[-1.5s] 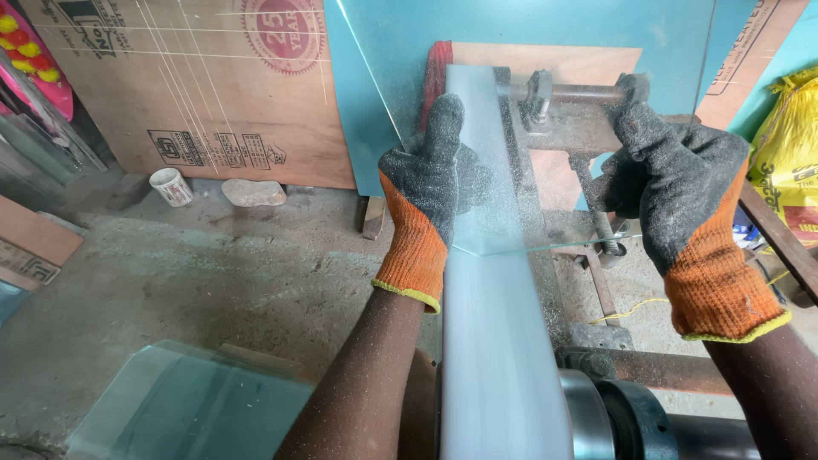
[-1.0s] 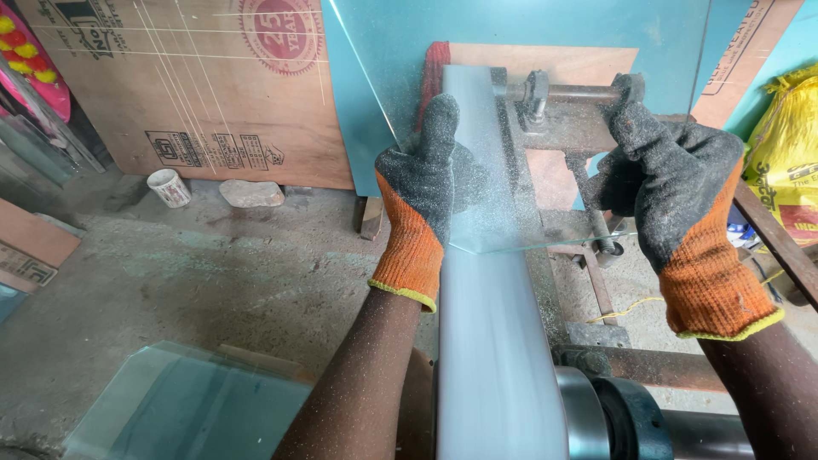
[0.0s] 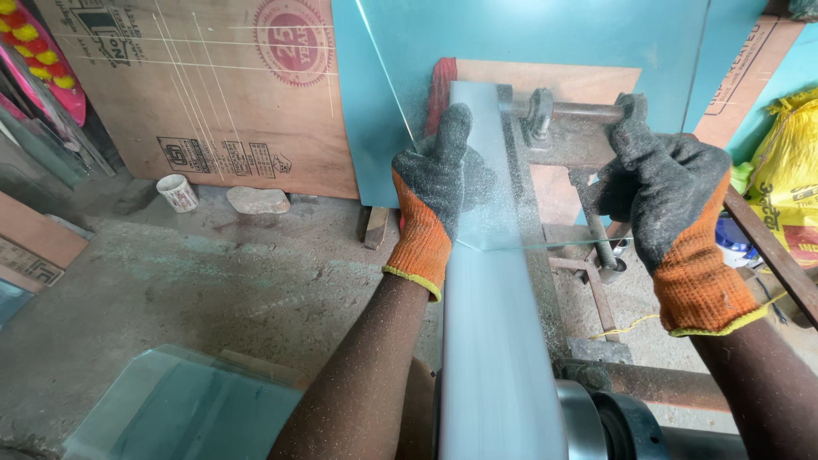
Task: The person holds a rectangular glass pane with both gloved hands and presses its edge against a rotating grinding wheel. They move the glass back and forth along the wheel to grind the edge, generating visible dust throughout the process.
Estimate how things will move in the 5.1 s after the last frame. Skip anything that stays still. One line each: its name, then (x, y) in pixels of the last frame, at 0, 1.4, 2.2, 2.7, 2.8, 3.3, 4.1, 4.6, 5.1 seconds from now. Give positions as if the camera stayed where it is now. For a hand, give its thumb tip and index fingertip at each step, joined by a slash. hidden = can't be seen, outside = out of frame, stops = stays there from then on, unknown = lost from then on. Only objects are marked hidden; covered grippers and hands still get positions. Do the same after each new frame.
clear glass pane: (537, 87) (527, 112) (525, 45) (516, 16) (515, 15) outside (518, 36) (531, 49) (538, 50)
right hand: (620, 123)/(612, 173) (612, 122)/(602, 169) (608, 120)/(601, 152) (607, 121)/(597, 159) (607, 121)/(598, 158) (610, 124)/(599, 156) (609, 132)/(606, 183) (613, 142)/(605, 180) (618, 145)/(604, 176)

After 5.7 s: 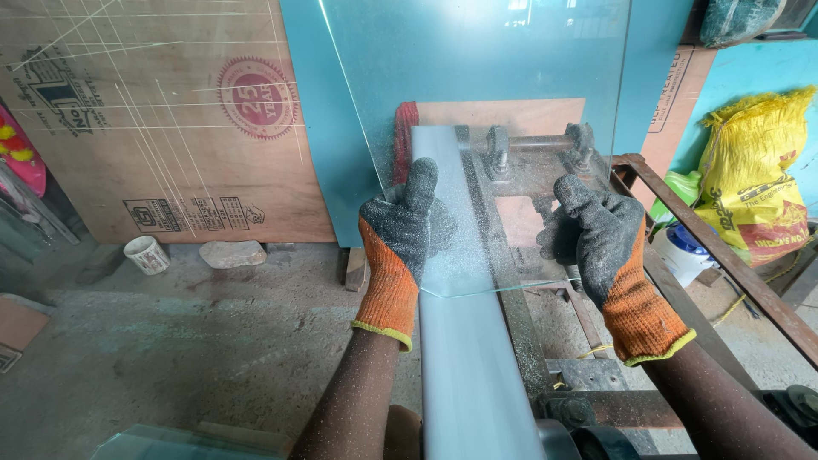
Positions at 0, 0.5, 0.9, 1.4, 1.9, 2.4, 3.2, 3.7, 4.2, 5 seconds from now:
clear glass pane: (481, 107) (487, 111) (485, 116) (495, 120) (492, 121) (490, 126) (508, 122) (522, 125) (512, 131) (506, 127)
left hand: (432, 164)/(441, 207) (433, 164)/(441, 208) (432, 166)/(439, 207) (438, 165)/(445, 202) (433, 169)/(441, 206) (430, 171)/(437, 199) (444, 187)/(449, 225) (457, 183)/(452, 233) (447, 182)/(455, 220) (443, 182)/(450, 218)
right hand: (563, 188)/(558, 218) (565, 190)/(558, 220) (565, 191)/(560, 219) (572, 193)/(563, 228) (571, 194)/(562, 218) (571, 192)/(565, 219) (595, 212)/(587, 233) (607, 214)/(595, 238) (596, 209)/(589, 236) (592, 207)/(585, 236)

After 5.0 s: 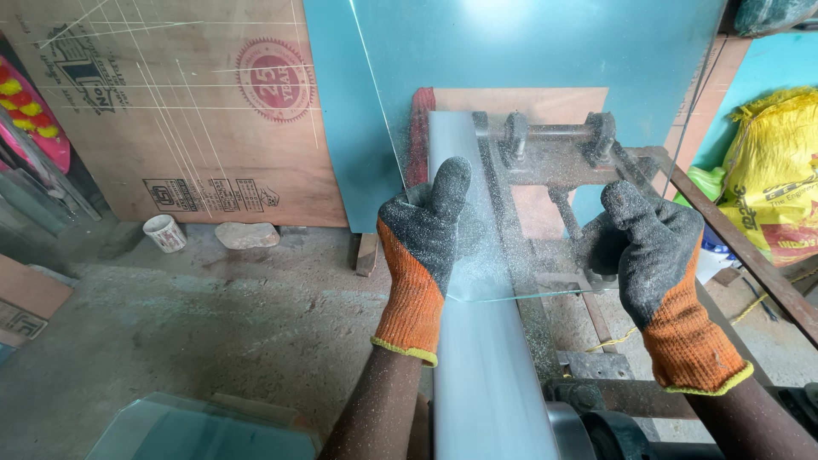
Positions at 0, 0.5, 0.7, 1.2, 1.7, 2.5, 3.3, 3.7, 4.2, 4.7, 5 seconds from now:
clear glass pane: (529, 110) (527, 107) (525, 109) (516, 110) (503, 108) (490, 107) (490, 109) (491, 109) (493, 110) (484, 111) (486, 113)
left hand: (463, 165)/(468, 203) (460, 164)/(467, 208) (459, 165)/(467, 207) (456, 168)/(464, 206) (442, 169)/(460, 209) (434, 170)/(453, 214) stops
right hand: (614, 196)/(605, 225) (611, 194)/(604, 226) (611, 192)/(604, 224) (608, 189)/(602, 223) (601, 183)/(597, 220) (592, 178)/(586, 208) stops

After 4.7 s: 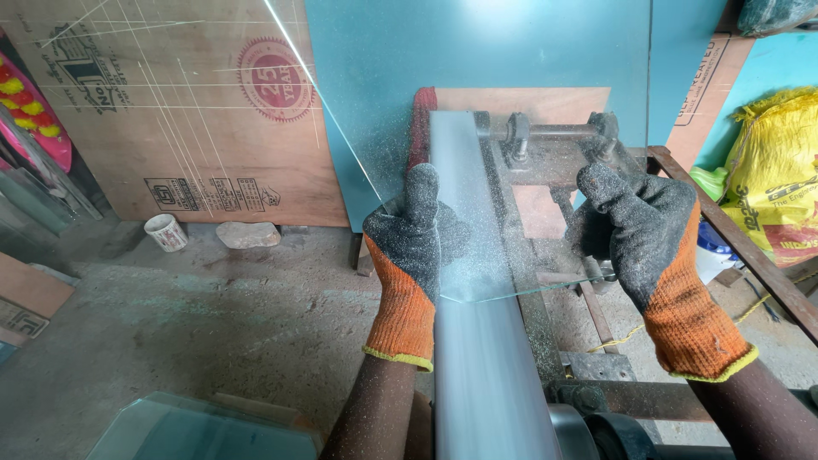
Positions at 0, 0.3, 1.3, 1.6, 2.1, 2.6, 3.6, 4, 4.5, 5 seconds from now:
clear glass pane: (486, 109) (488, 111) (487, 112) (486, 111) (494, 113) (501, 111) (506, 114) (492, 112) (479, 119) (431, 99)
left hand: (429, 169)/(450, 216) (430, 170)/(450, 217) (428, 170)/(449, 217) (428, 170)/(449, 217) (433, 170)/(452, 217) (439, 179)/(455, 224) (436, 180)/(449, 225) (426, 172)/(447, 219) (408, 175)/(433, 194) (394, 199)/(404, 209)
right hand: (588, 178)/(586, 213) (590, 176)/(589, 213) (588, 179)/(586, 213) (588, 182)/(590, 215) (592, 185)/(591, 222) (602, 193)/(599, 231) (607, 191)/(602, 229) (608, 169)/(605, 202) (603, 167)/(605, 203) (714, 157)/(702, 132)

